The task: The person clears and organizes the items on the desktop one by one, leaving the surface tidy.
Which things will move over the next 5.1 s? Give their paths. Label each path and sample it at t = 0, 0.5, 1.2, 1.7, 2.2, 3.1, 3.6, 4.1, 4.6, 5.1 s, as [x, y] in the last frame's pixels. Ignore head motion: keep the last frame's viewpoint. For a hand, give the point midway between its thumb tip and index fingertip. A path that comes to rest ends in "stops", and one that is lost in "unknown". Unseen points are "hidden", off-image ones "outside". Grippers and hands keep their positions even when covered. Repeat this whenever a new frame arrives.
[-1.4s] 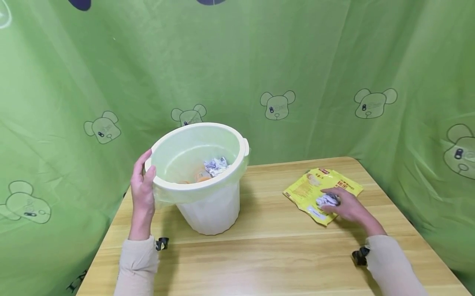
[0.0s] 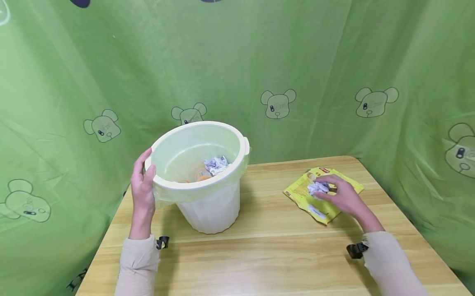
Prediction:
crumpled white and blue paper ball: [318, 188] [313, 176] [305, 163] [291, 153] [271, 145] [239, 141] [223, 144] [217, 147] [201, 172] [201, 172]
right hand: [325, 186] [320, 175] [313, 161] [299, 152] [279, 144] [244, 141] [228, 144] [222, 146] stops

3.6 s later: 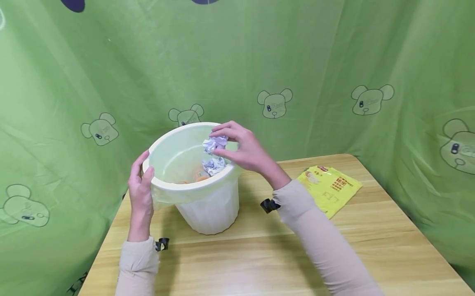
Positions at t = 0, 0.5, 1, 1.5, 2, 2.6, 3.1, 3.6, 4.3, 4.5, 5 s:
crumpled white and blue paper ball: [215, 145] [210, 148] [187, 173] stops
yellow snack bag: [324, 190] [324, 190] [324, 190] [324, 190] [324, 190] [324, 190] [324, 190] [324, 190] [315, 193] [312, 191] [311, 190]
right hand: [224, 145] [219, 147] [219, 146] [220, 145] [234, 142] [276, 140] [319, 150] [354, 169] [355, 183] stops

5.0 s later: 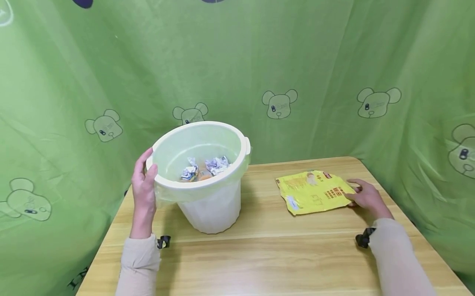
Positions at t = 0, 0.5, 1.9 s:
yellow snack bag: [315, 192] [315, 186] [310, 163]
right hand: [356, 187] [355, 186] [352, 164]

